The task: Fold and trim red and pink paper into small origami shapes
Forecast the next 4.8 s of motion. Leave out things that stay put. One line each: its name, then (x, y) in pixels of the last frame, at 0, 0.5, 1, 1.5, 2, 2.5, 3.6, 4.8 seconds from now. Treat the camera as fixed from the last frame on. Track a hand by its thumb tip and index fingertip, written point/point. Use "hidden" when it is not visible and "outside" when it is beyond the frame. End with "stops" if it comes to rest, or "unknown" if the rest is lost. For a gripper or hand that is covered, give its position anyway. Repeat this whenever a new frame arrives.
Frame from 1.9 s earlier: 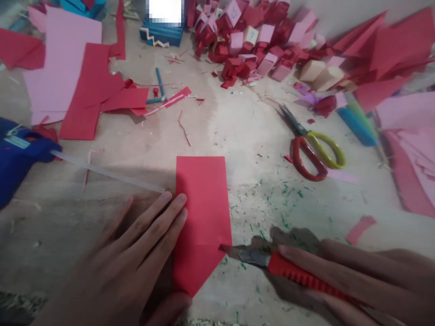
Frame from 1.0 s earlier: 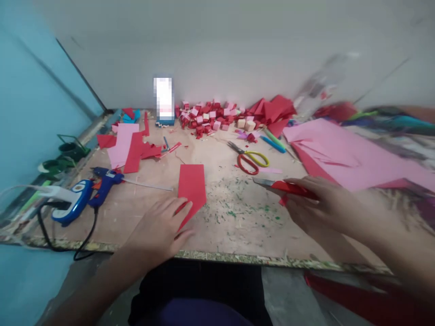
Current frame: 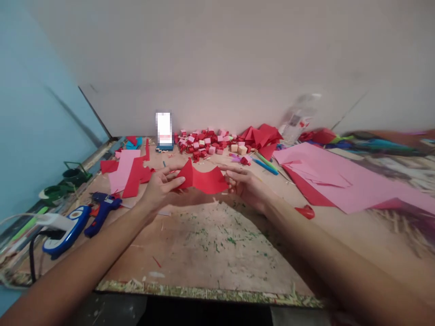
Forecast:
red paper piece: (205, 180) (207, 181) (212, 178) (211, 208) (206, 223) (210, 217) (204, 186) (206, 185)
triangular red paper offcut: (185, 176) (188, 179) (178, 169) (185, 180) (242, 158) hidden hidden hidden
left hand: (188, 178)/(185, 168) (189, 181)/(186, 171) (179, 171)/(174, 162) (190, 185)/(185, 174) (199, 201)/(201, 190) (205, 230)/(210, 209) (190, 186)/(187, 166) (199, 194)/(191, 184)

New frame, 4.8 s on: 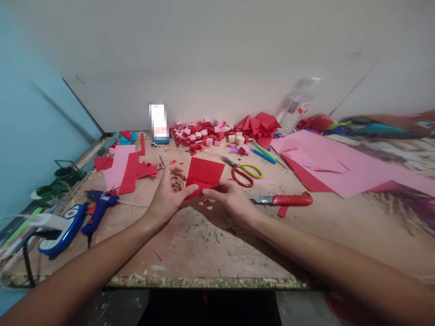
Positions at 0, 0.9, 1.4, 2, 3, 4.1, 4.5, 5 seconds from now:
red paper piece: (203, 177) (201, 178) (202, 178) (197, 176) (196, 175) (204, 183) stops
left hand: (197, 185)/(188, 176) (199, 189)/(197, 200) (199, 189)/(196, 202) (194, 182)/(191, 195) (191, 179)/(188, 194) (198, 189)/(192, 203) stops
right hand: (201, 191)/(198, 187) (200, 189)/(200, 193) (200, 189)/(205, 195) (194, 197)/(194, 205) (192, 204)/(196, 213) (203, 183)/(196, 207) (208, 178)/(204, 205) (211, 176)/(206, 202)

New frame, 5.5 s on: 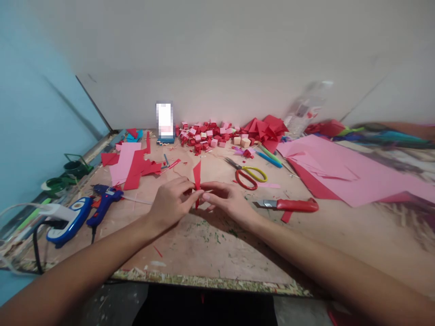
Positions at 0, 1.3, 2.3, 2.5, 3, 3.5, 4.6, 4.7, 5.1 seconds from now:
red paper piece: (197, 181) (206, 181) (206, 194) (206, 195) (204, 197) (204, 199) stops
left hand: (200, 190)/(196, 196) (198, 181)/(194, 187) (193, 178)/(195, 186) (199, 184)/(197, 193) (200, 185)/(199, 194) (198, 188)/(199, 196) (200, 193)/(198, 204) (200, 193)/(197, 205) (199, 192)/(194, 205)
right hand: (201, 194)/(198, 188) (208, 186)/(205, 192) (214, 189)/(204, 185) (218, 190)/(204, 186) (207, 187)/(204, 188) (207, 189)/(209, 200) (207, 191)/(208, 200) (207, 191)/(207, 200) (208, 188)/(213, 201)

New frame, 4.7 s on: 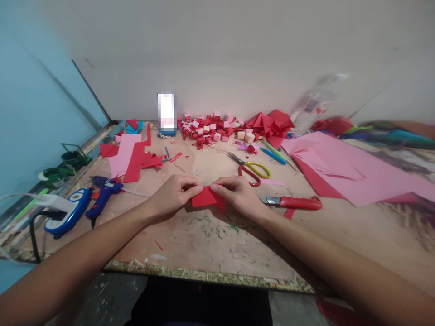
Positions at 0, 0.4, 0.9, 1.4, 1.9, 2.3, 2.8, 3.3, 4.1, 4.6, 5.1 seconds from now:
red paper piece: (207, 197) (208, 196) (210, 202) (209, 205) (209, 205) (209, 206) (207, 204) (208, 205) (210, 210) (207, 217) (207, 216)
left hand: (203, 188)/(199, 200) (202, 187)/(196, 199) (201, 189)/(197, 200) (203, 192)/(199, 202) (203, 192)/(199, 202) (204, 193)/(202, 202) (200, 190)/(197, 199) (202, 192)/(200, 200) (206, 197)/(198, 206) (201, 214)/(202, 203) (194, 203)/(204, 196)
right hand: (210, 186)/(210, 195) (212, 183)/(216, 196) (209, 189)/(208, 196) (206, 192)/(207, 200) (206, 192)/(206, 200) (206, 192)/(207, 202) (209, 191)/(211, 201) (208, 192)/(211, 203) (225, 199)/(232, 212) (290, 207)/(278, 196) (305, 214)/(293, 207)

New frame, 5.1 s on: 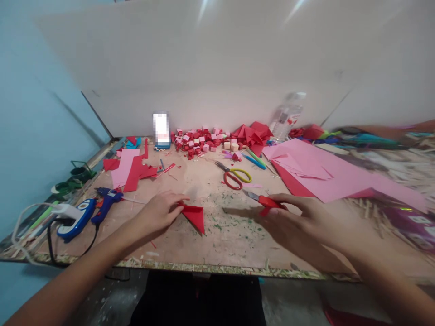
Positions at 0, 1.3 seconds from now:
red utility knife: (268, 202) (251, 219)
left hand: (182, 205)/(191, 200) (200, 254)/(201, 223)
right hand: (269, 209)/(264, 204) (243, 221)/(238, 214)

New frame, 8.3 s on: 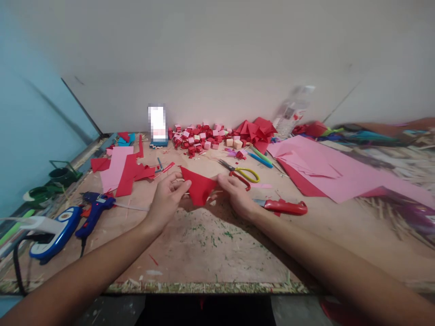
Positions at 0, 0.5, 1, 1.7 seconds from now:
left hand: (195, 181)/(193, 180) (200, 186)/(194, 180) (198, 181)/(189, 178) (203, 193)/(194, 183)
right hand: (215, 174)/(206, 187) (206, 186)/(202, 188) (201, 197)/(202, 199) (201, 195)/(204, 203)

